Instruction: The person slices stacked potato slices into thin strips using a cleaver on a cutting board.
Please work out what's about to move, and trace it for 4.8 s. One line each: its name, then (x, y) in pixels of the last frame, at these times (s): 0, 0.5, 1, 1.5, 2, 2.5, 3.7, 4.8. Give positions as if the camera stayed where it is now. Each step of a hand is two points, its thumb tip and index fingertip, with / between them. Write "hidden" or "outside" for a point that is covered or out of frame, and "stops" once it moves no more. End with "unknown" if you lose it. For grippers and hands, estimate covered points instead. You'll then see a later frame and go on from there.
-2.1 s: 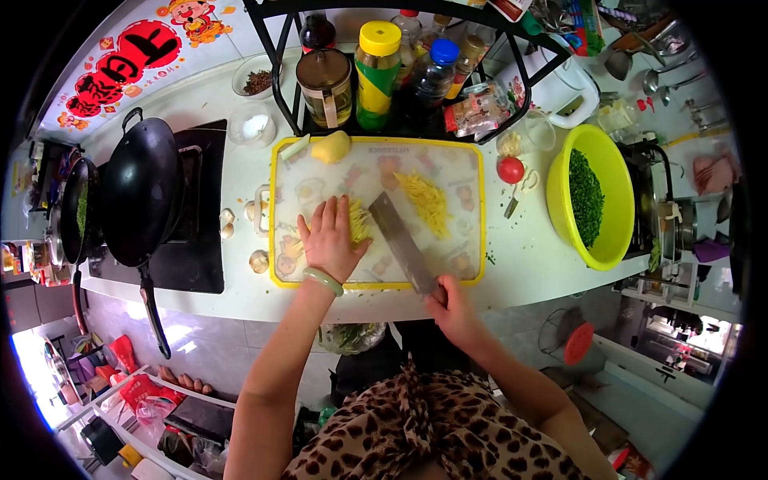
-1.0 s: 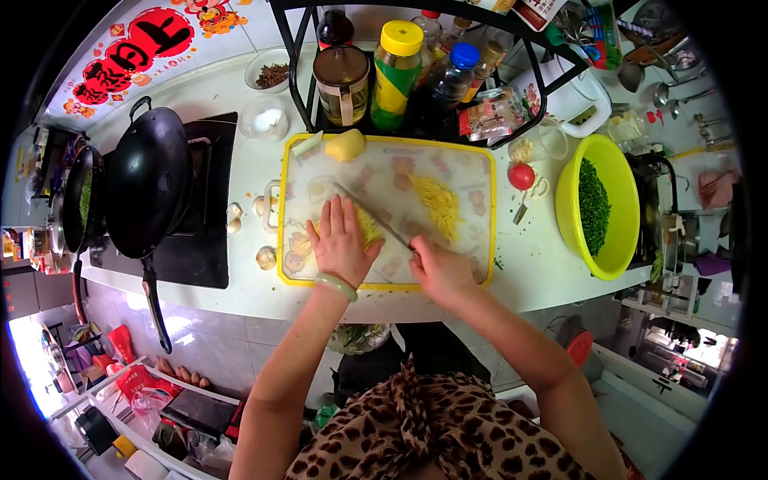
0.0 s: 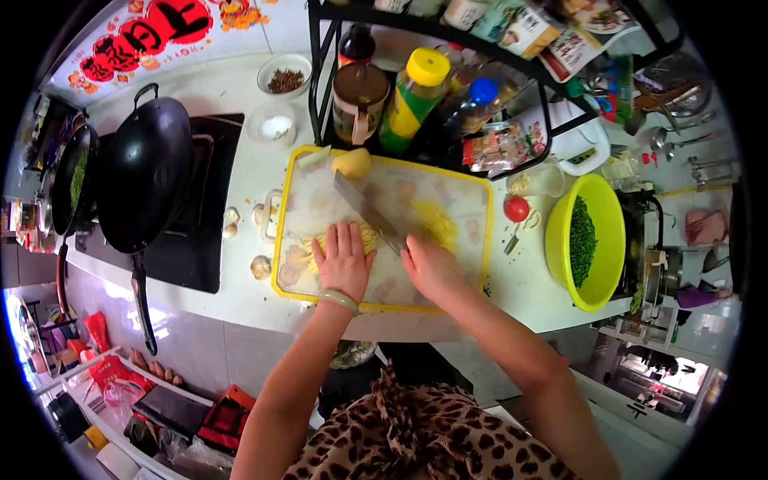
steel cleaver: (372, 214) (367, 214) (363, 219) (376, 229) (358, 210) (375, 228) (373, 215) (377, 229)
right hand: (395, 233)/(406, 233) (390, 238)/(400, 236) (386, 245)/(395, 243) (398, 248)/(407, 246) (379, 238)/(388, 237) (396, 246)/(405, 242) (395, 236)/(407, 235) (399, 247)/(410, 245)

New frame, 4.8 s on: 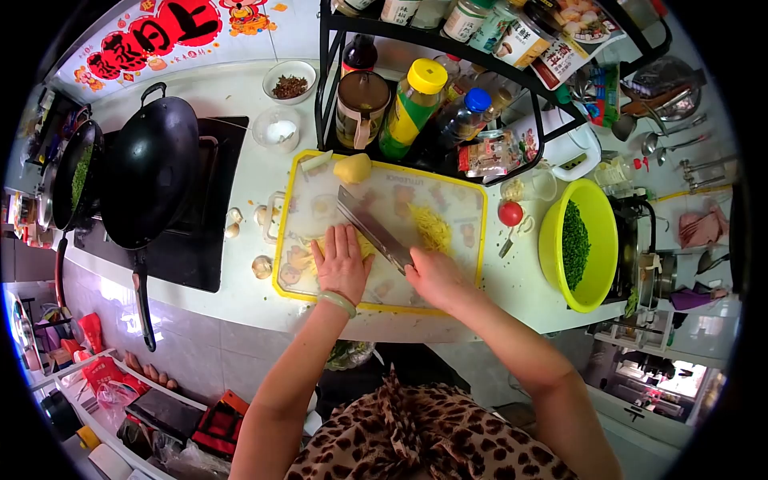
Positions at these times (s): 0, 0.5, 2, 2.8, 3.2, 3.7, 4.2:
steel cleaver: (376, 230) (363, 210) (361, 207) (363, 225) (375, 218) (368, 228) (378, 232)
right hand: (397, 247)/(407, 246) (384, 231)/(391, 230) (379, 234)/(388, 236) (379, 248)/(391, 247) (393, 238)/(409, 239) (385, 250)/(396, 250) (395, 247)/(410, 248)

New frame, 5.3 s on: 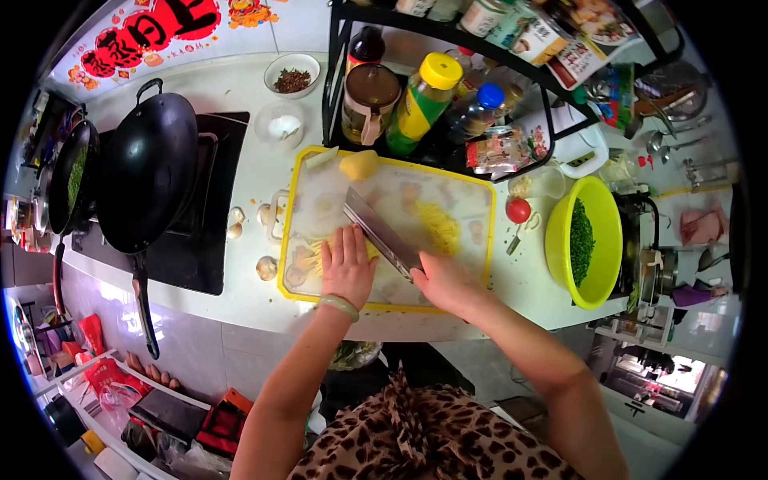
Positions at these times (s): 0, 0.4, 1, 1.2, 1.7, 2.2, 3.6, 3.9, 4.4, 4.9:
steel cleaver: (382, 235) (368, 210) (362, 218) (369, 213) (381, 238) (362, 218) (370, 217) (377, 240) (360, 212) (371, 234)
right hand: (404, 252)/(414, 252) (385, 232)/(396, 236) (379, 243)/(392, 242) (387, 231)/(398, 232) (400, 255)/(412, 252) (379, 243)/(390, 246) (387, 239)/(403, 241) (397, 258)/(410, 258) (376, 231)/(389, 235) (386, 255)/(401, 253)

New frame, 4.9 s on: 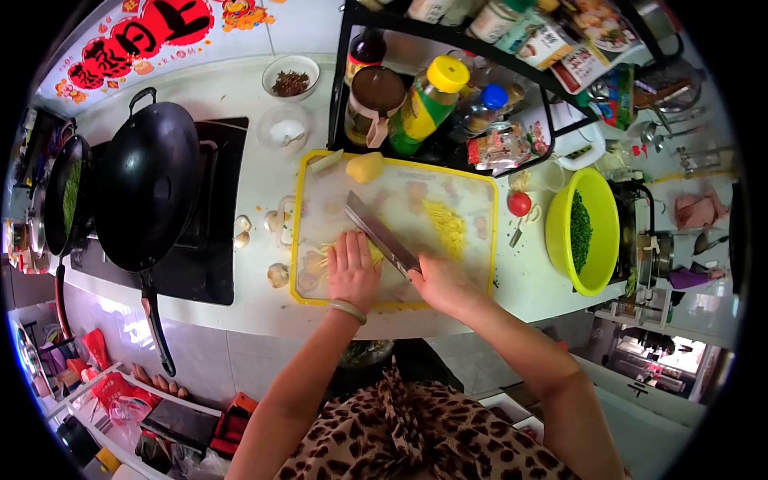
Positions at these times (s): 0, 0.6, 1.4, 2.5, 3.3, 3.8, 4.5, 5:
steel cleaver: (382, 235) (389, 229) (383, 237) (388, 242) (382, 238) (364, 206) (366, 226) (379, 235)
right hand: (398, 254)/(412, 252) (411, 251)/(423, 249) (403, 255)/(416, 257) (405, 259)/(418, 259) (400, 255)/(415, 254) (378, 223)/(389, 226) (380, 248)/(395, 248) (398, 251)/(413, 249)

